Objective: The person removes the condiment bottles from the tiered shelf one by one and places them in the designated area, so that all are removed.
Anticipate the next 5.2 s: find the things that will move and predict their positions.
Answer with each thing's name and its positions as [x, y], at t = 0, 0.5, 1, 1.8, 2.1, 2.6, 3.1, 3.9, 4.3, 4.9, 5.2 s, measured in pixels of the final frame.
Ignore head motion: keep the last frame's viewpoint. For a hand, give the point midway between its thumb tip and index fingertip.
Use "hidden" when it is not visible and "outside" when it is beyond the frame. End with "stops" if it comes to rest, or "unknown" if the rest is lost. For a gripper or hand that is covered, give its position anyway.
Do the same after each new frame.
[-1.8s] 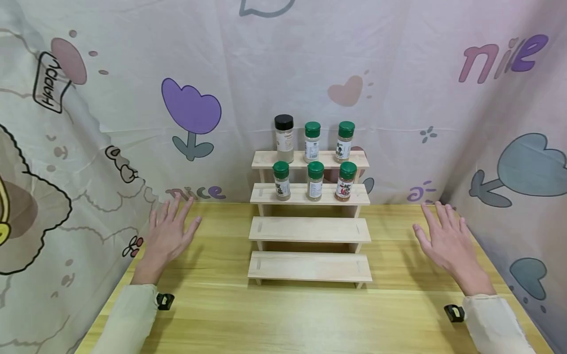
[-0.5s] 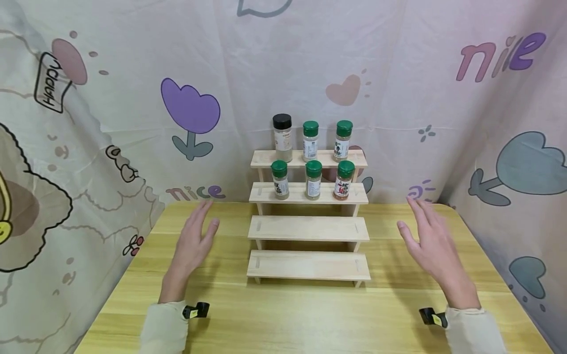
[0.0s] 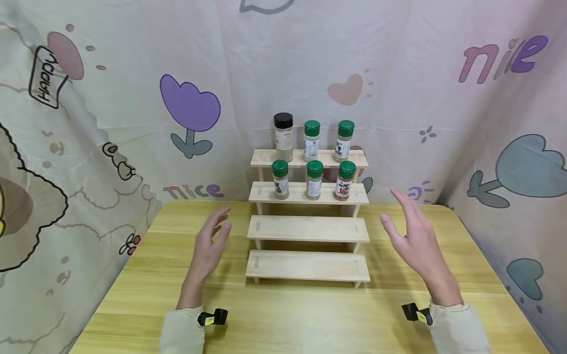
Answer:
green-capped spice bottle with red label: [345, 181] [345, 181] [345, 181] [344, 182] [346, 181] [372, 199] [388, 208] [381, 219] stops
left hand: [222, 217] [239, 223] [246, 224] stops
right hand: [384, 203] [367, 187] [355, 172] [345, 167] [349, 167] [379, 187] [393, 197] [385, 211] [384, 212] [395, 201] [387, 196]

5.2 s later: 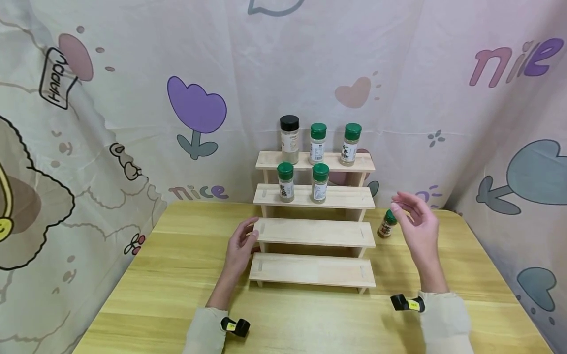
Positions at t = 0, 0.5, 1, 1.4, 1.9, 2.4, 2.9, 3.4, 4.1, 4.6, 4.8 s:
green-capped spice bottle with pale label: [320, 184] [320, 184] [320, 184] [319, 183] [323, 184] [343, 194] [372, 212] [396, 216] [422, 216] [415, 223] [412, 225]
right hand: [394, 200] [356, 196] [325, 172] [315, 169] [320, 171] [344, 184] [376, 202] [401, 205] [429, 207] [420, 214] [417, 217]

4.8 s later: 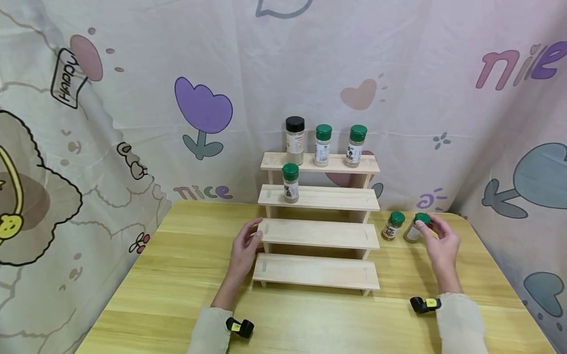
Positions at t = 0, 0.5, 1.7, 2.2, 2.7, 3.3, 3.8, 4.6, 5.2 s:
green-capped spice bottle with black and white label: [291, 183] [291, 183] [291, 183] [291, 183] [291, 183] [291, 183] [291, 183] [298, 186] [311, 200]
right hand: [422, 219] [424, 220] [399, 206] [366, 210] [329, 196] [297, 173] [284, 169] [290, 174] [305, 190]

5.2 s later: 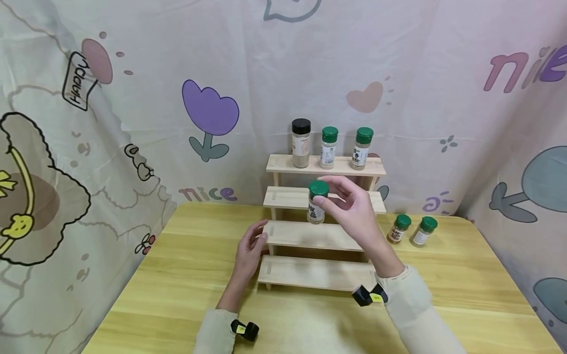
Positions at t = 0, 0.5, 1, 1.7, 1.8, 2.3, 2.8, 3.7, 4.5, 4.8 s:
green-capped spice bottle with black and white label: [317, 202] [339, 220] [369, 227] [419, 221] [426, 221] [454, 223] [457, 227] [451, 235] [457, 235] [457, 235]
right hand: [312, 191] [335, 209] [370, 216] [424, 211] [430, 211] [461, 213] [465, 218] [456, 225] [464, 225] [475, 221]

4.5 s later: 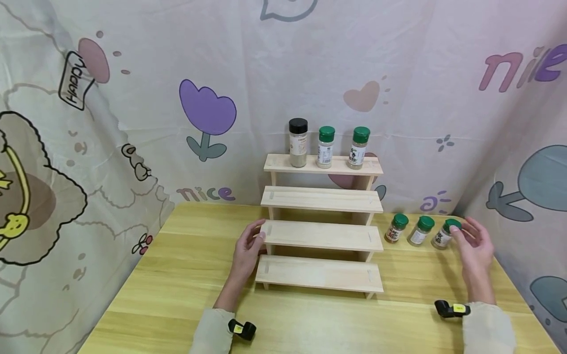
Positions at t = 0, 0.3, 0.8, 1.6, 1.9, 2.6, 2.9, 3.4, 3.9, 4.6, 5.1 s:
green-capped spice bottle with leaf-print label: [358, 148] [358, 148] [358, 148] [358, 148] [358, 148] [358, 148] [358, 147] [358, 148] [365, 150] [385, 170] [392, 187]
right hand: [461, 224] [472, 220] [455, 209] [409, 187] [394, 169] [371, 139] [362, 131] [354, 131] [362, 132] [382, 154] [392, 172]

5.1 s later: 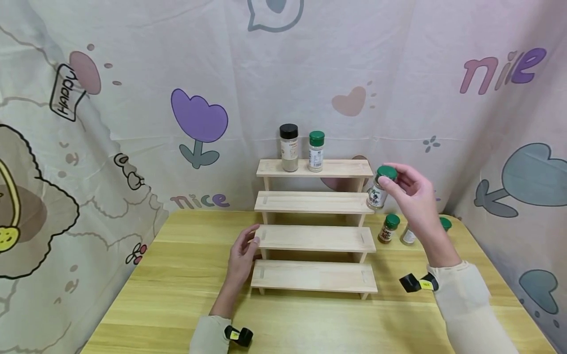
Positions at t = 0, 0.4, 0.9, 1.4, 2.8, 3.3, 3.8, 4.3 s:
green-capped spice bottle with leaf-print label: [381, 188] [388, 199] [392, 214] [394, 229] [394, 247] stops
right hand: [379, 173] [387, 186] [392, 202] [395, 217] [392, 239] [391, 241] [393, 241] [398, 237]

